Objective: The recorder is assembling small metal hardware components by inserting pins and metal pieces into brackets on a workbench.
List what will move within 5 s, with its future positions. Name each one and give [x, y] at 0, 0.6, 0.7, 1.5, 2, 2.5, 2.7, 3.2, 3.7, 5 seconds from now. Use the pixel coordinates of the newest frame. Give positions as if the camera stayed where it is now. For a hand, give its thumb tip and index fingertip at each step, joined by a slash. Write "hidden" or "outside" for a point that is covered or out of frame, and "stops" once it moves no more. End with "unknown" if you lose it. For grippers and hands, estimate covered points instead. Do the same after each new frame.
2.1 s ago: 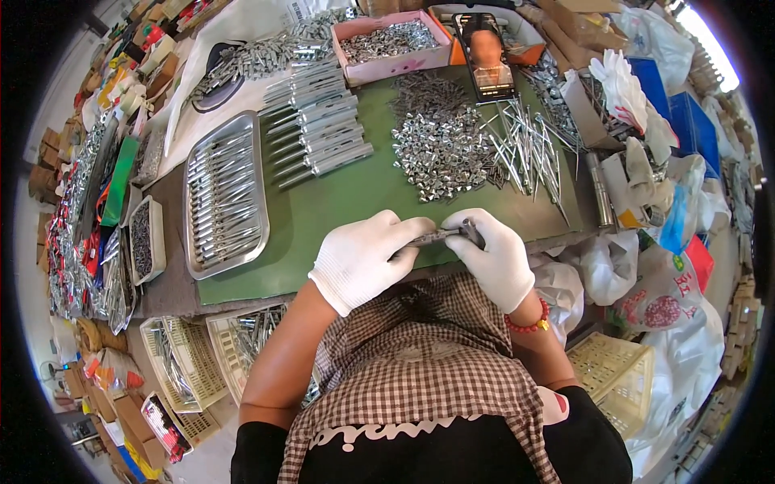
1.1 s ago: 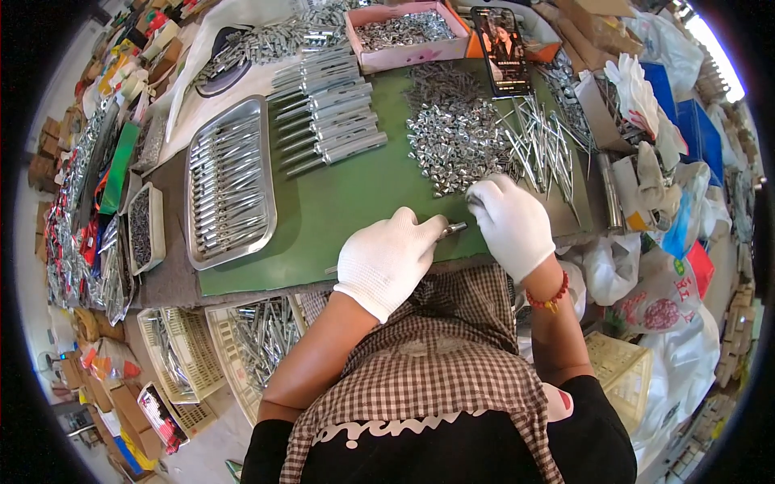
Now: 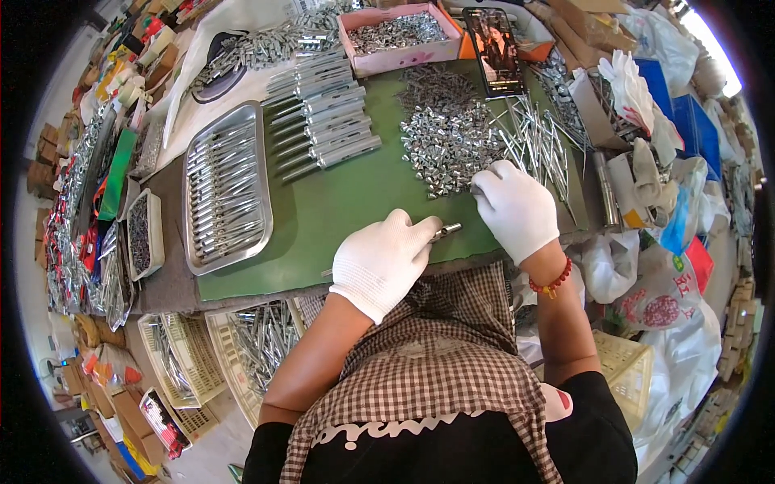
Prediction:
small dark metal tool: [478, 191] [480, 225] [474, 230] [468, 231] [493, 186] [496, 209] [504, 200] [470, 203] [457, 202] [478, 222]
steel spring bolt assembly: [398, 248] [397, 248] [399, 246] [398, 249] [398, 249] [404, 247] [312, 292] hidden hidden hidden
steel spring bolt assembly: [335, 159] [335, 159] [335, 159] [335, 159] [335, 159] [335, 159] [335, 159] [335, 159] [343, 181] [395, 242]
left hand: [422, 243]/[428, 230] [423, 242]/[430, 229] [424, 242]/[430, 230] [421, 245]/[432, 226] [428, 246]/[430, 231] [433, 239]/[423, 237] [339, 288]/[328, 282] [335, 219]/[333, 193] [365, 180]/[360, 167] [411, 241]/[429, 222]
right hand: [483, 192]/[483, 186] [469, 228]/[463, 214] [463, 234]/[456, 220] [455, 235]/[450, 223] [513, 160]/[478, 195] [514, 182]/[481, 222] [517, 181]/[487, 217] [471, 187]/[456, 199] [454, 207]/[436, 197] [457, 230]/[457, 217]

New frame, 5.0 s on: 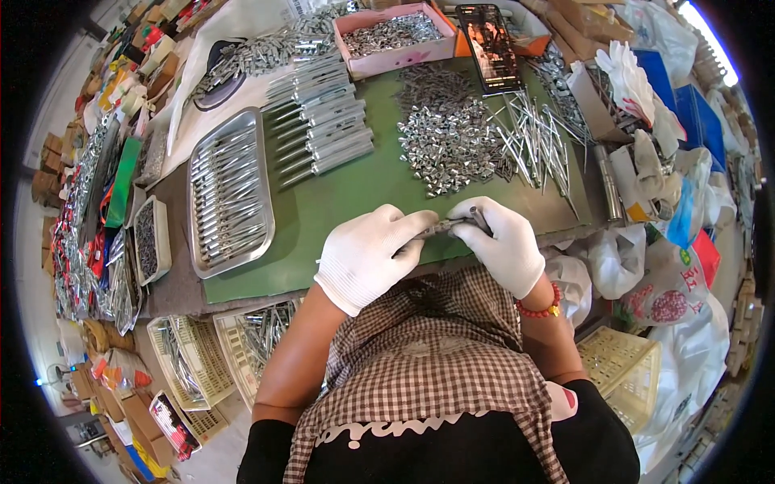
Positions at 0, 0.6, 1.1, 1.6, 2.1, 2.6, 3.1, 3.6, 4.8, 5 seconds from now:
small dark metal tool: [477, 220] [499, 183] [477, 225] [460, 232] [510, 177] [507, 182] [500, 200] [479, 233] [471, 222] [501, 183]
left hand: [410, 241]/[428, 222] [418, 245]/[427, 231] [420, 244]/[427, 229] [419, 244]/[426, 229] [420, 242]/[427, 231] [420, 243]/[428, 231] [419, 244]/[427, 231] [421, 243]/[428, 228] stops
right hand: [456, 229]/[456, 215] [495, 184]/[496, 175] [465, 229]/[466, 216] [444, 235]/[455, 226] [498, 176]/[503, 171] [495, 182]/[505, 178] [487, 201]/[490, 194] [460, 235]/[460, 226] [455, 227]/[459, 216] [507, 164]/[475, 195]

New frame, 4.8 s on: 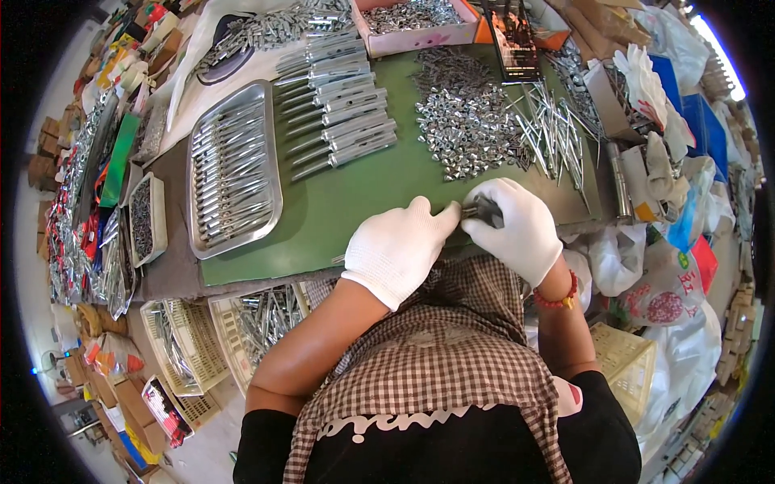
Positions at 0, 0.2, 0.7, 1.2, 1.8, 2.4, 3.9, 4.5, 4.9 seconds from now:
small dark metal tool: [488, 209] [523, 171] [509, 195] [510, 186] [468, 194] [482, 186] hidden hidden [441, 135]
steel spring bolt assembly: hidden hidden hidden hidden [312, 52] [401, 194] [401, 232] stops
left hand: [440, 230]/[448, 211] [441, 231]/[447, 213] [446, 230]/[440, 223] [285, 334]/[277, 327] [335, 75]/[334, 60] [429, 207]/[437, 182] [427, 227]/[438, 211] [422, 226]/[437, 211] [423, 226]/[430, 212]
right hand: [471, 213]/[475, 202] [530, 153]/[496, 182] [530, 162]/[489, 212] [528, 162]/[494, 200] [464, 199]/[447, 194] [488, 191]/[471, 175] [393, 70]/[385, 71] [386, 62]/[386, 62] [433, 145]/[427, 136]

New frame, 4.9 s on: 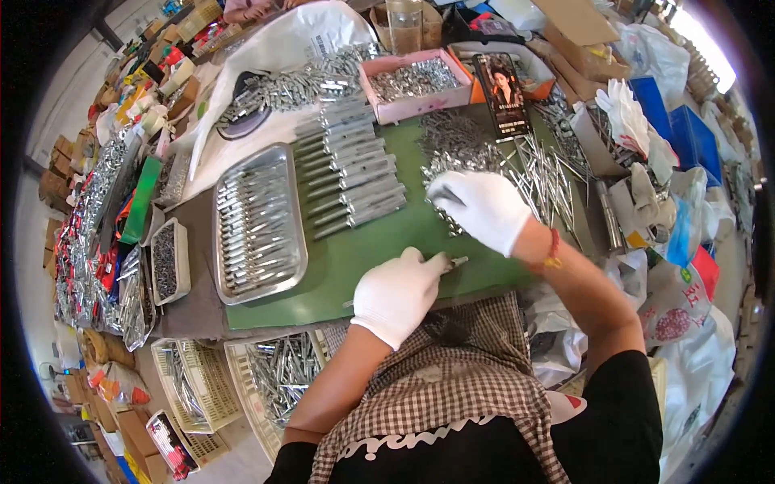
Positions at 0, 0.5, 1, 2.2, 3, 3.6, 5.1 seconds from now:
small dark metal tool: [446, 195] [465, 267] [395, 141] hidden [506, 220] [513, 256] [514, 226]
steel spring bolt assembly: [412, 280] [412, 283] [420, 284] [416, 282] [425, 289] stops
left hand: [432, 277]/[438, 263] [434, 277]/[438, 264] [440, 275]/[448, 260] [430, 279]/[440, 268] [445, 284]/[454, 269] [447, 282]/[455, 269] [455, 285]/[461, 267]
right hand: [439, 204]/[434, 196] [455, 269]/[460, 261] [381, 150]/[389, 143] [654, 324]/[663, 331] [502, 218]/[502, 215] [500, 256]/[496, 248] [529, 202]/[499, 241]

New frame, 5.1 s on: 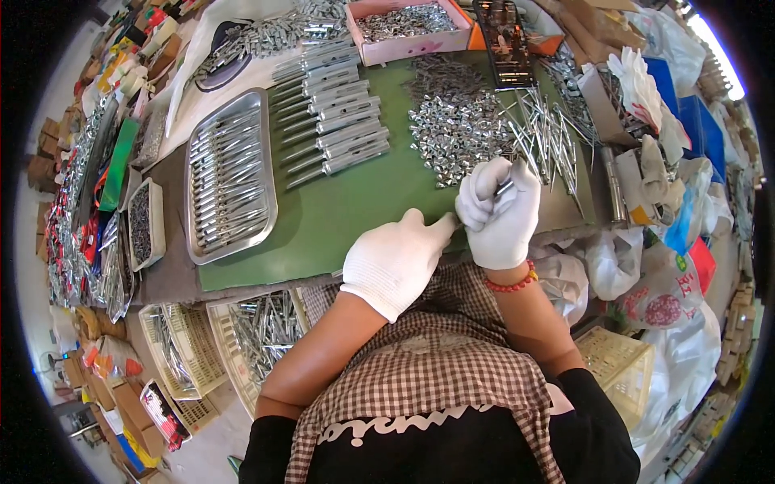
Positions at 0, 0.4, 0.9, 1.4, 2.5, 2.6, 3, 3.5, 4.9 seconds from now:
small dark metal tool: [505, 181] [501, 205] [464, 219] [476, 201] [494, 181] [497, 185] [445, 229] [441, 231] hidden
steel spring bolt assembly: [406, 244] [405, 245] [329, 288] [251, 365] hidden hidden hidden hidden hidden
left hand: [436, 244]/[444, 224] [444, 239]/[431, 233] [364, 274]/[354, 259] [262, 362]/[260, 366] [277, 354]/[262, 356] [297, 343]/[274, 341] [307, 345]/[273, 331] [299, 339]/[269, 324] [289, 366]/[279, 359]
right hand: [524, 156]/[488, 197] [515, 175]/[489, 228] [461, 190]/[447, 213] [453, 201]/[441, 201] [475, 180]/[467, 177] [474, 181]/[467, 178] [423, 223]/[421, 219] [421, 228]/[419, 224] [450, 208]/[446, 202]

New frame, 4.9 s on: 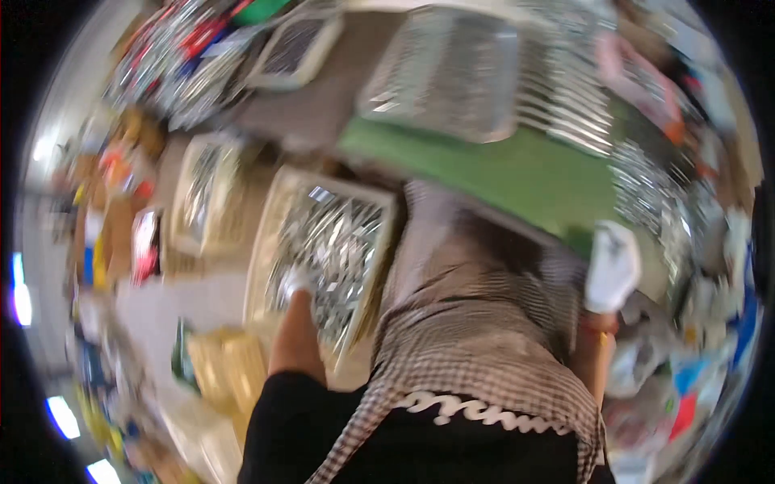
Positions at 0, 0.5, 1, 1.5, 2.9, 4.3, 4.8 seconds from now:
small dark metal tool: hidden [590, 244] [588, 242] hidden [625, 244] stops
left hand: [312, 278]/[306, 267] [305, 288]/[292, 277] [305, 282]/[296, 277] [278, 281]/[273, 285] [323, 252]/[312, 232] [302, 249]/[303, 247] [302, 310]/[303, 306]
right hand: [600, 231]/[600, 225] [580, 234]/[581, 230] [579, 231]/[580, 226] [607, 228]/[607, 219] stops

